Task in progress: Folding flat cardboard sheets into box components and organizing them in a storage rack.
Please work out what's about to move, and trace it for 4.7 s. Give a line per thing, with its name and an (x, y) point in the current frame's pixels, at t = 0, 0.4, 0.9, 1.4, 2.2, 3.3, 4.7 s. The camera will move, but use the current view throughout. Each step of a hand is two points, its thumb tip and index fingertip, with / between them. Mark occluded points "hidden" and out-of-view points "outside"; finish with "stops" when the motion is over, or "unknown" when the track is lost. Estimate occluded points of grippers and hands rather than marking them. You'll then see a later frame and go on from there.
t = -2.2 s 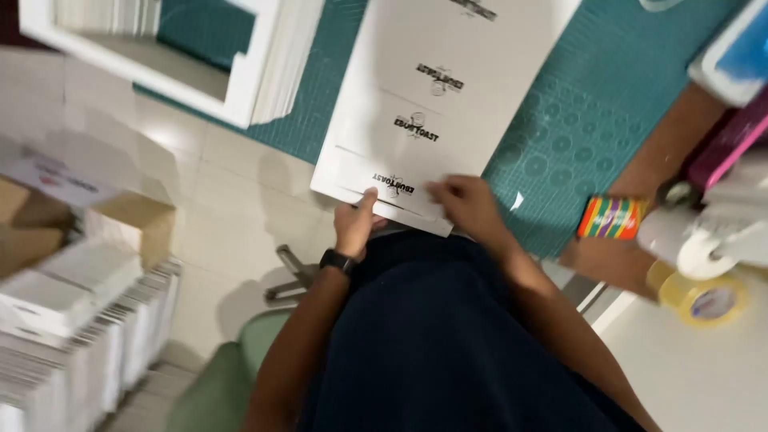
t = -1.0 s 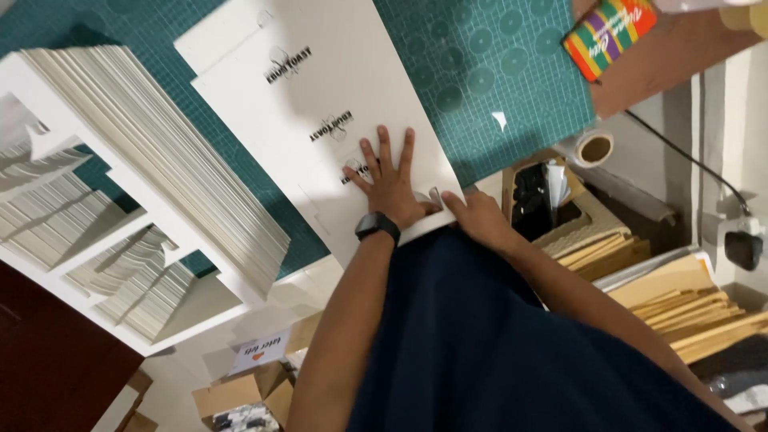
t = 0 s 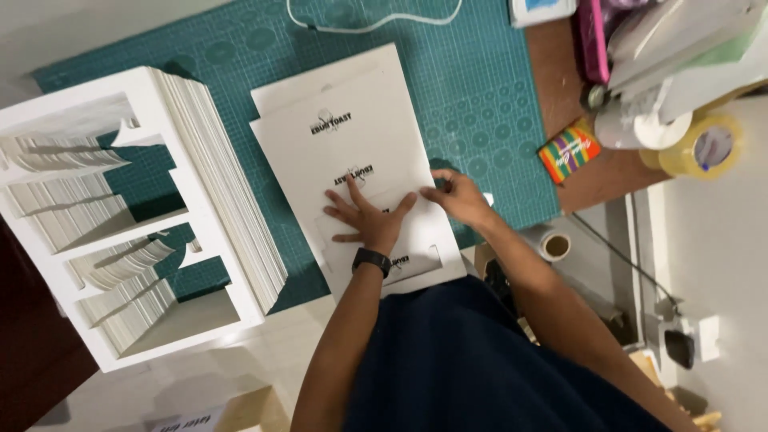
left hand: (416, 195)/(345, 176) (413, 195)/(340, 179) (417, 201)/(346, 177) (422, 218)/(353, 178) (427, 228)/(371, 182) (414, 233)/(409, 195) (347, 276)/(342, 284)
right hand: (422, 192)/(427, 179) (417, 193)/(428, 186) (435, 210)/(436, 202) (424, 237)/(429, 226) (432, 242)/(444, 244) (409, 256)/(435, 259) (341, 263)/(364, 271)

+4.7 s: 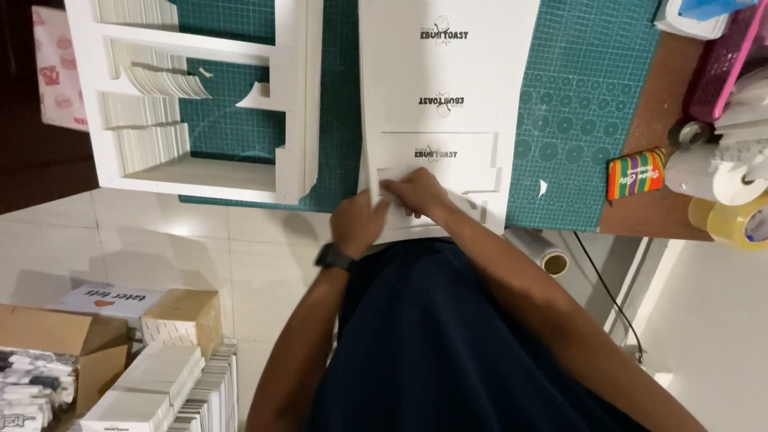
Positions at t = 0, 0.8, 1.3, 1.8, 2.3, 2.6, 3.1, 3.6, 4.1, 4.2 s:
left hand: (390, 199)/(375, 207) (383, 199)/(370, 213) (386, 201)/(373, 224) (393, 203)/(378, 226) (387, 195)/(376, 222) (388, 189)/(380, 216) (386, 192)/(379, 219) (385, 206)/(368, 222) (406, 188)/(366, 196) (393, 182)/(360, 193)
right hand: (382, 187)/(399, 205) (387, 211)/(415, 218) (385, 202)/(414, 215) (391, 205)/(413, 214) (391, 210)/(413, 218) (389, 210)/(414, 219) (392, 212)/(413, 216) (391, 217)/(408, 206) (397, 208)/(410, 220) (416, 208)/(425, 227)

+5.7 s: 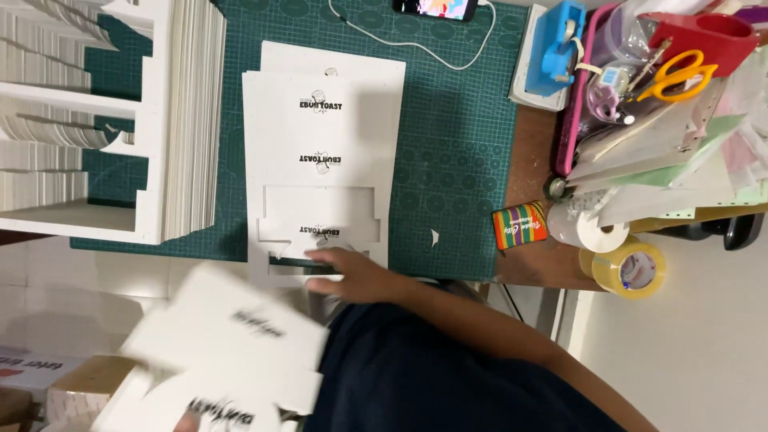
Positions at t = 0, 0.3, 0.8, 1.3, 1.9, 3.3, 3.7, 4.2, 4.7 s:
white die-cut cardboard sheet: (319, 174) (328, 166) (322, 179) (315, 180) (322, 182) (308, 158) (313, 162) (316, 173) (311, 169)
white printed box cutout: (222, 358) (353, 270) (495, 176) (477, 151) stops
left hand: (206, 392)/(206, 374) (315, 255)/(318, 247) (338, 290)/(341, 268) (329, 289)/(333, 279) (330, 300)/(335, 279) (242, 140)/(284, 84) (269, 111)/(274, 105) (246, 228)/(245, 217) (245, 225)/(241, 213)
right hand: (308, 288)/(307, 254) (395, 266)/(387, 249) (494, 194)/(500, 180) (476, 169)/(479, 165) (482, 200)/(475, 204) (374, 224)/(381, 209) (358, 212)/(369, 206) (364, 216)/(377, 215) (349, 207)/(373, 211)

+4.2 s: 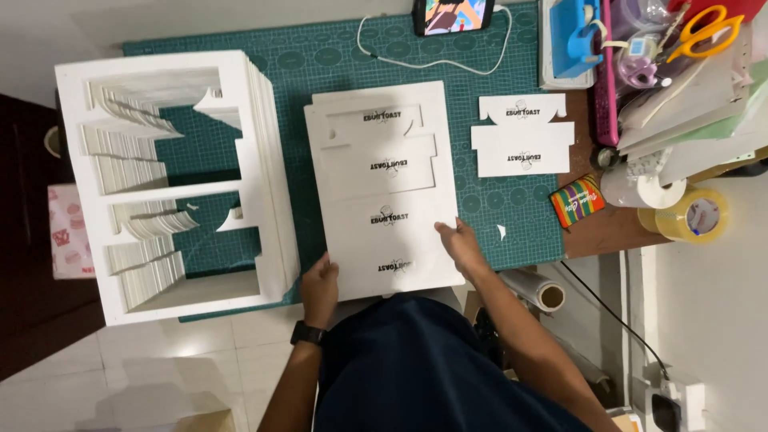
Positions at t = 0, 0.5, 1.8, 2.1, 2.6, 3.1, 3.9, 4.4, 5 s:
left hand: (334, 264)/(326, 254) (338, 262)/(327, 252) (350, 266)/(332, 272) (363, 267)/(340, 267) (342, 285)/(323, 267) (351, 283)/(325, 242) (423, 278)/(423, 207) (422, 278)/(421, 207) (419, 219)/(372, 175)
right hand: (439, 226)/(446, 222) (427, 222)/(444, 219) (351, 267)/(368, 275) (361, 270)/(369, 276) (442, 254)/(447, 274) (452, 275)/(437, 298) (456, 263)/(445, 291) (447, 273)/(457, 278) (438, 210)/(443, 208)

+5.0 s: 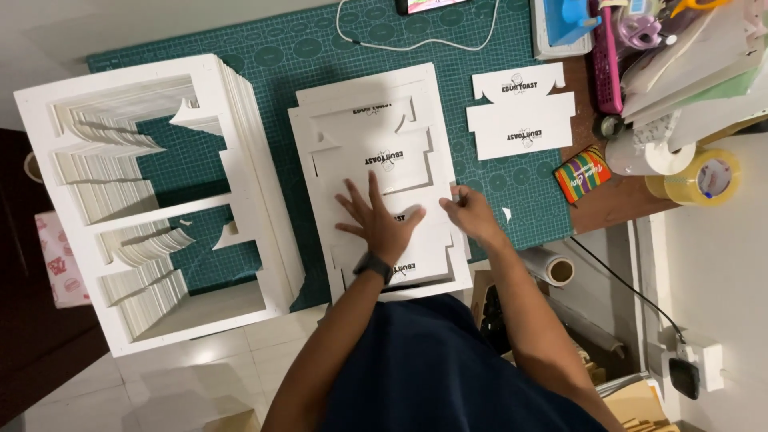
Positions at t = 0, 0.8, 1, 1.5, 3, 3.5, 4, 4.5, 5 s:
left hand: (423, 213)/(370, 173) (432, 202)/(359, 171) (431, 203)/(356, 172) (431, 204)/(354, 172) (429, 205)/(361, 172) (429, 204)/(363, 169) (444, 244)/(401, 183) (444, 240)/(401, 182) (413, 234)/(376, 185)
right hand: (442, 201)/(447, 198) (437, 207)/(444, 204) (435, 206)/(442, 204) (437, 213)/(444, 208) (436, 227)/(450, 221) (445, 228)/(450, 221) (443, 226)/(451, 220) (441, 229)/(450, 220) (448, 224)/(451, 214)

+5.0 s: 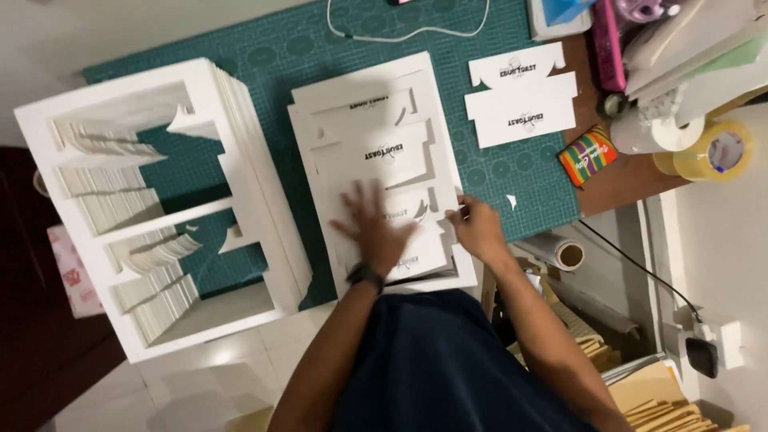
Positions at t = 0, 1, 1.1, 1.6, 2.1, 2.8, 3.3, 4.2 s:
white die-cut cardboard sheet: (383, 188) (393, 190) (390, 189) (395, 186) stops
white printed box cutout: hidden hidden hidden hidden hidden (416, 232) (416, 238) (432, 232)
left hand: (415, 226)/(375, 180) (349, 222)/(337, 220) (348, 221)/(337, 219) (351, 228)/(344, 225) (360, 228)/(350, 240) (360, 242)/(356, 246) (367, 234)/(362, 243) (376, 238)/(376, 253)
right hand: (450, 214)/(453, 204) (359, 226)/(375, 240) (354, 222)/(373, 236) (353, 222)/(370, 234) (352, 225)/(369, 235) (356, 222)/(367, 233) (356, 222)/(368, 231) (397, 248)/(404, 254)

